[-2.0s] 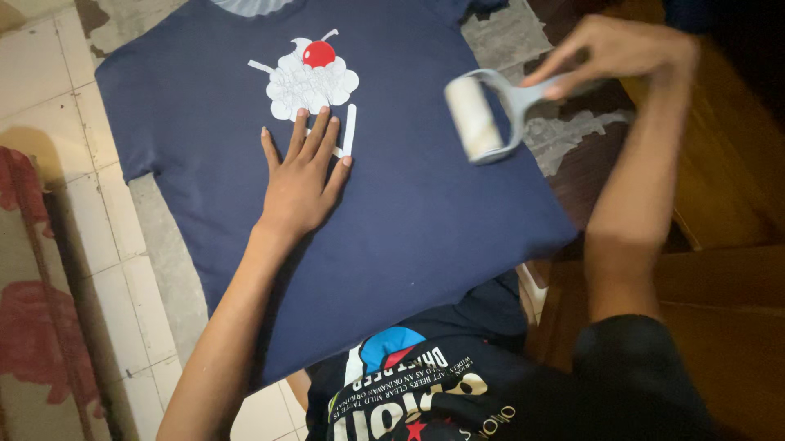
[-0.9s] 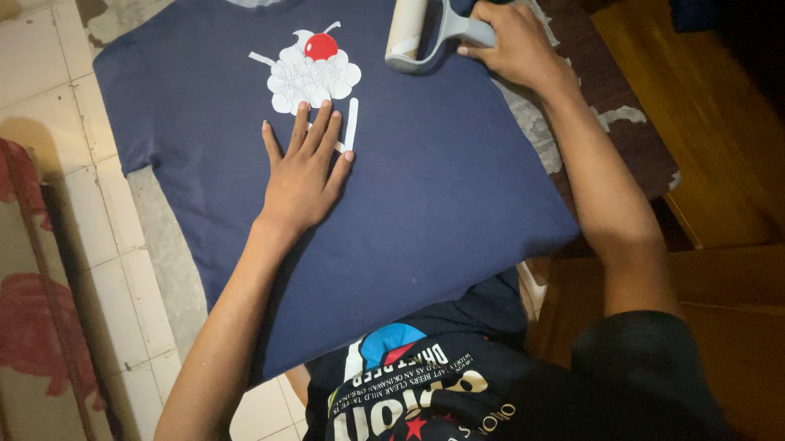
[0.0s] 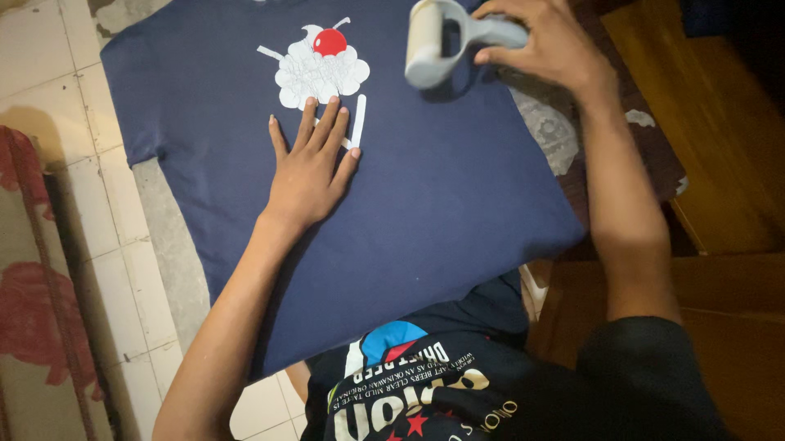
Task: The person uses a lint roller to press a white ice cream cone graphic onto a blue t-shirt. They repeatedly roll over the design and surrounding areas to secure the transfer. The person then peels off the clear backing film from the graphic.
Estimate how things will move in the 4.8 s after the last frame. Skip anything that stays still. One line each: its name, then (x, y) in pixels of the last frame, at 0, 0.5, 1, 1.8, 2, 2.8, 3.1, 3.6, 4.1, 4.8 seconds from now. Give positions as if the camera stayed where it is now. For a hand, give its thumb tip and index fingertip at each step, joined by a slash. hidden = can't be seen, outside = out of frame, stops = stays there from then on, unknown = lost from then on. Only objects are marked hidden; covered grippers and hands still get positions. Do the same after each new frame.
gray lint roller with white roll: (448, 39) (518, 72) (523, 75) (477, 110) (532, 97) (488, 102) (372, 187) (315, 228) (447, 174) (398, 181)
left hand: (353, 151)/(340, 111) (352, 151)/(339, 110) (354, 152)/(340, 111) (354, 151)/(339, 109) (354, 150)/(340, 109) (322, 141)/(311, 109) (267, 145)/(254, 116) (239, 144)/(223, 132) (259, 144)/(227, 126) (258, 141)/(230, 128)
right hand: (476, 65)/(476, 24) (563, 78)/(559, 66) (562, 84)/(562, 72) (523, 111)/(517, 100) (573, 103)/(568, 88) (542, 104)/(530, 88) (407, 179)/(404, 158) (344, 225)/(361, 206) (481, 176)/(499, 150) (420, 191)/(453, 158)

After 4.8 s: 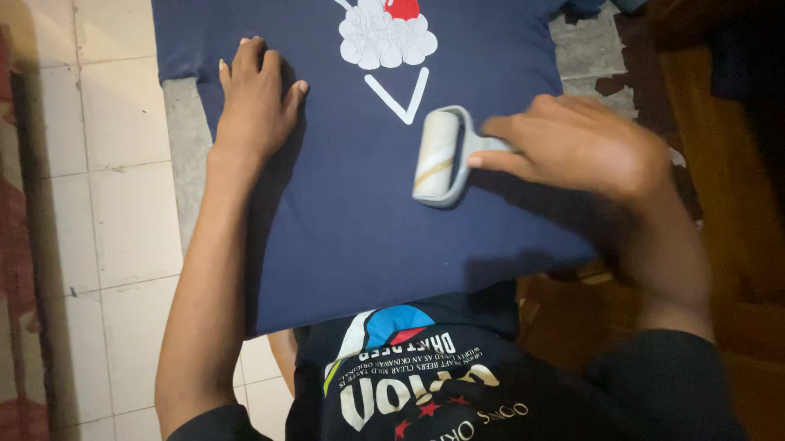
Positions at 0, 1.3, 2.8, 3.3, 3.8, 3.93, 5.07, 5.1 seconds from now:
gray lint roller with white roll: (451, 154) (258, 81) (232, 176) (219, 179) (238, 182) (268, 156) outside outside
left hand: (303, 85)/(278, 64) (194, 77)/(180, 72) (210, 85)/(187, 71) (211, 85)/(188, 75) (208, 74)/(189, 81) (202, 62)/(183, 73) (238, 47)/(206, 17) (239, 47)/(207, 17)
right hand: (477, 166)/(505, 145) (287, 91)/(276, 47) (267, 187)/(245, 157) (248, 194)/(254, 168) (292, 206)/(250, 153) (307, 146)/(268, 101) outside outside

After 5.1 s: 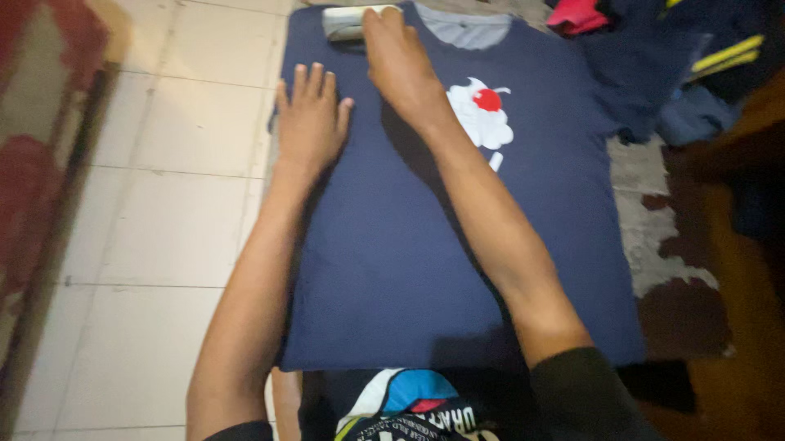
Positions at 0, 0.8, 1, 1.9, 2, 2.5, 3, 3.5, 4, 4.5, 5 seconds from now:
gray lint roller with white roll: (358, 27) (508, 95) (562, 74) (547, 46) (545, 44) (532, 44) (516, 48) (519, 68) (475, 70) (448, 83) (455, 96)
left hand: (347, 101)/(326, 71) (355, 103)/(343, 66) (413, 115)/(401, 74) (482, 128)/(470, 92) (480, 128)/(468, 92) (478, 129)/(465, 94) (477, 128)/(462, 94) (475, 133)/(460, 102) (406, 141)/(397, 104) (401, 136)/(386, 99) (401, 135)/(386, 96)
right hand: (379, 51)/(371, 21) (534, 100)/(542, 60) (574, 81)/(598, 48) (538, 54)/(555, 41) (541, 57)/(553, 42) (547, 58)/(556, 42) (532, 73)/(538, 40) (535, 88)/(538, 53) (497, 86)/(493, 69) (476, 98)/(471, 76) (485, 117)/(482, 87)

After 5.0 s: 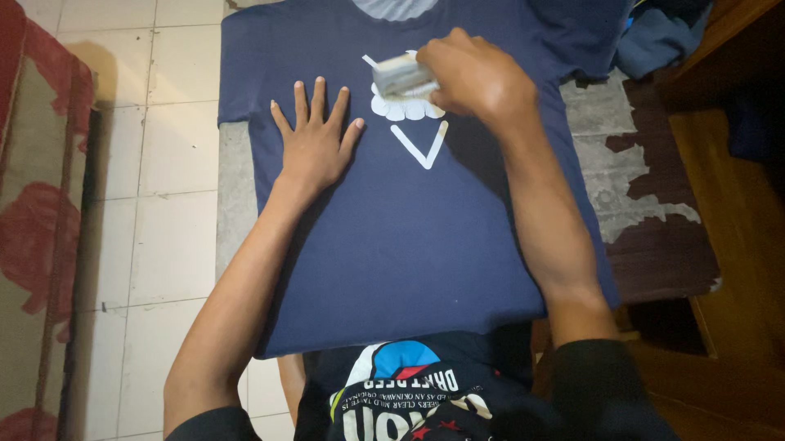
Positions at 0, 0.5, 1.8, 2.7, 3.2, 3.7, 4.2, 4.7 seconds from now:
gray lint roller with white roll: (405, 76) (401, 85) (396, 60) (394, 67) (401, 78) (394, 61) (401, 67) (407, 78)
left hand: (360, 123)/(343, 88) (348, 100)/(344, 90) (358, 124)/(350, 103) (355, 120)/(347, 97) (358, 120)/(338, 87) stops
right hand: (438, 91)/(429, 63) (422, 115)/(421, 71) (404, 94)/(414, 65) (406, 94)/(412, 62) (416, 105)/(419, 67) (404, 104)/(413, 65) (409, 124)/(401, 77) (532, 440)/(568, 429)

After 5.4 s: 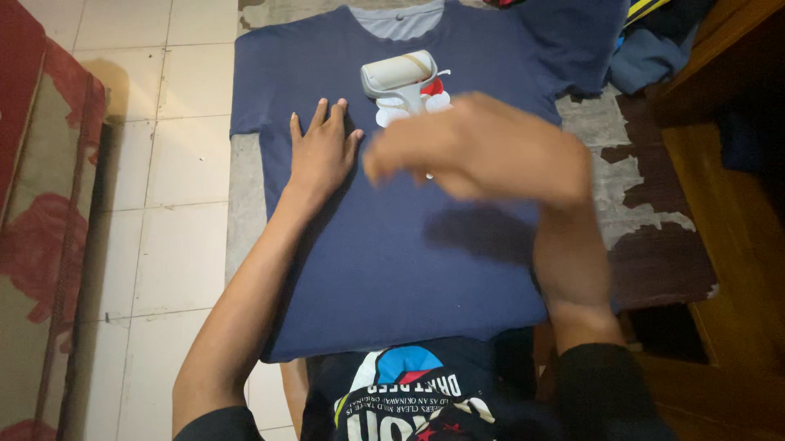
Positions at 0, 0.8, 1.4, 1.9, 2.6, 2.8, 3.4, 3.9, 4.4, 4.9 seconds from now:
gray lint roller with white roll: (405, 88) (403, 110) (386, 95) (384, 101) (381, 91) (385, 102) (364, 88) (303, 25) (309, 34) (326, 63)
left hand: (357, 133)/(340, 101) (358, 136)/(338, 104) (358, 134)/(337, 101) (354, 135)/(333, 102) (357, 139)/(335, 104) (355, 138)/(333, 104) (307, 114)/(290, 99) (280, 117)/(256, 99) (283, 118)/(256, 99) (177, 200)/(169, 199)
right hand: (407, 171)/(387, 173) (428, 109)/(422, 77) (398, 103)/(416, 84) (400, 114)/(412, 93) (415, 92)/(401, 77) (422, 102)/(403, 80) (382, 97)/(381, 70) (320, 33)/(320, 13) (326, 49)/(326, 28) (345, 88)/(339, 59)

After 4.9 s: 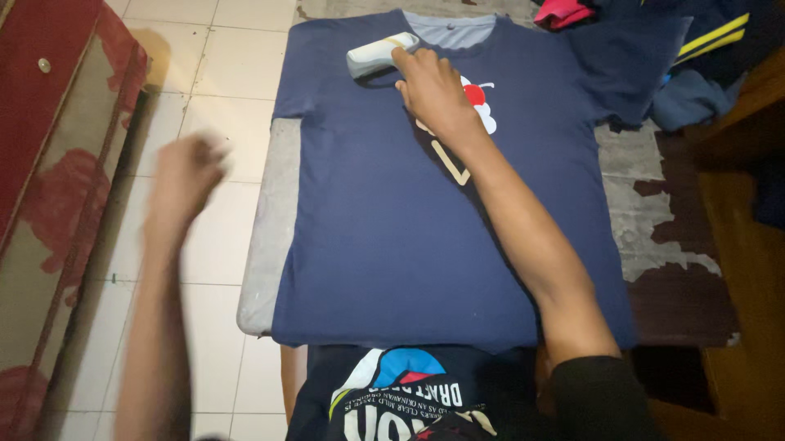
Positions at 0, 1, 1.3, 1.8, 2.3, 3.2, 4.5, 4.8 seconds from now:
gray lint roller with white roll: (383, 59) (388, 59) (387, 59) (433, 149) (456, 149) (449, 134) stops
left hand: (217, 168)/(209, 167) (361, 338)/(357, 320) (352, 350)/(338, 344) (267, 178)/(250, 141) (415, 123)/(405, 99) (408, 127)/(403, 101) stops
right hand: (399, 85)/(399, 56) (408, 92)/(406, 56) (407, 91)/(407, 53) (457, 148)/(461, 138) (481, 157)/(484, 135) (436, 384)/(391, 356) (403, 434)/(392, 436) (452, 161)/(470, 102)

